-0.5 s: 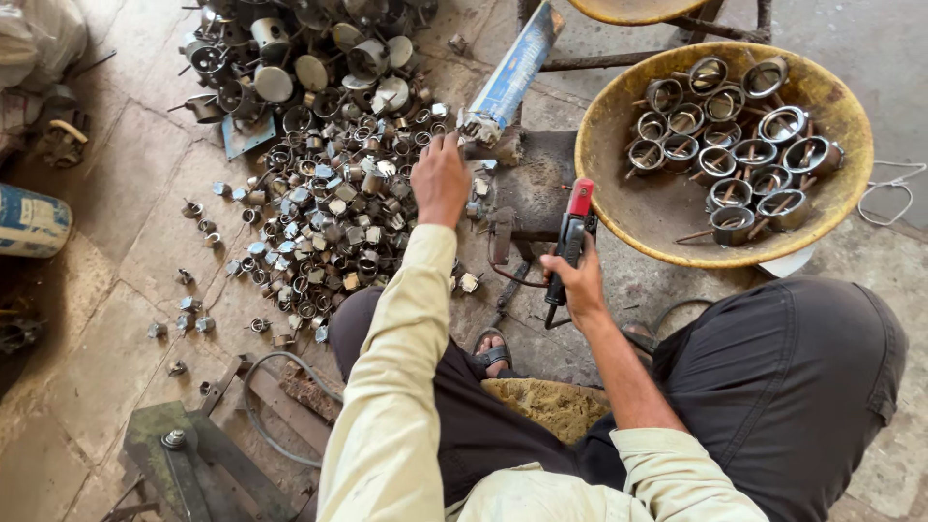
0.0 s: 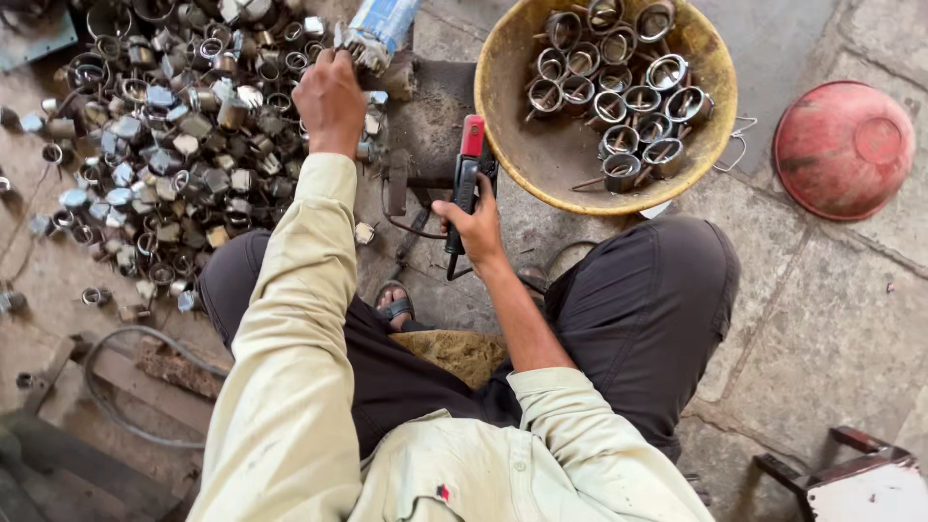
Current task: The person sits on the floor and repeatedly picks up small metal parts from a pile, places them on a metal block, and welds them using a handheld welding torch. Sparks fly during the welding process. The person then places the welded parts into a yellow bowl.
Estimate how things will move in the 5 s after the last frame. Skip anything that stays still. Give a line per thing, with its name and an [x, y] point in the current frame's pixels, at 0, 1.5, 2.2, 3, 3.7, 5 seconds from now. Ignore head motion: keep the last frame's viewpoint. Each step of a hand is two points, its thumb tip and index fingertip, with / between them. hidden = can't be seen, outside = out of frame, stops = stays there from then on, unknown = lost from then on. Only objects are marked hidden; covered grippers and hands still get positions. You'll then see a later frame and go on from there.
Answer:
red and black electrode holder: [465, 188] [467, 222] [537, 218] [507, 230] [492, 234] [516, 232]
thin welding rod: hidden [341, 346] [334, 224] [278, 223] [294, 187] [351, 166]
left hand: [343, 82]/[345, 81] [358, 342]/[359, 312] [345, 263]/[337, 218] [322, 201]/[325, 185] [327, 184]/[305, 179] [332, 172]/[337, 143]
right hand: [438, 210]/[459, 181] [480, 242]/[493, 217] [499, 244]/[540, 209] [506, 245]/[486, 210] [493, 243]/[472, 217] [483, 247]/[497, 220]

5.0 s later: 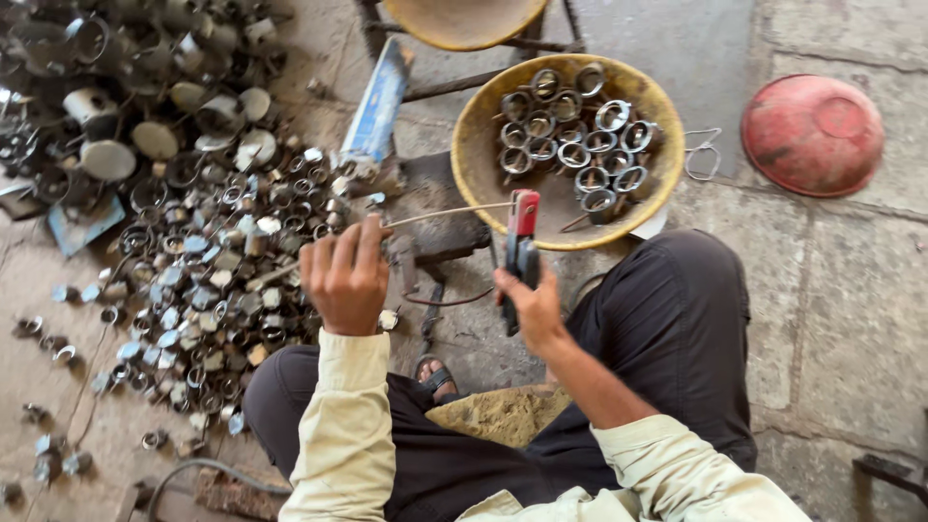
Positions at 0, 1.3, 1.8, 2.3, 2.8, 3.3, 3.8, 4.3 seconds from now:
red and black electrode holder: [519, 258] [761, 208] [786, 218] [883, 260] [881, 257] [826, 236] [795, 225] [765, 220]
thin welding rod: [380, 228] [788, 75] [818, 80] hidden hidden hidden [834, 77] [778, 74]
yellow bowl of metal parts: [567, 151] [593, 149] [628, 184] [621, 162] [632, 134] [615, 134] stops
cylindrical metal part with pin: [589, 78] [589, 78] [589, 78] [589, 78] [589, 78] [589, 78] [508, 181] [494, 194]
left hand: [366, 233]/[369, 209] [508, 233]/[515, 224] [626, 284]/[638, 264] [678, 235]/[669, 225] [714, 202]/[699, 160] [631, 234]/[637, 223] [511, 202]/[528, 187] [492, 197]/[491, 191]
right hand: [495, 275]/[502, 253] [747, 229]/[744, 190] [772, 237]/[773, 198] [909, 271]/[900, 236] [908, 265]/[884, 238] [847, 244]/[820, 216] [807, 247]/[788, 206] [755, 237]/[765, 205]

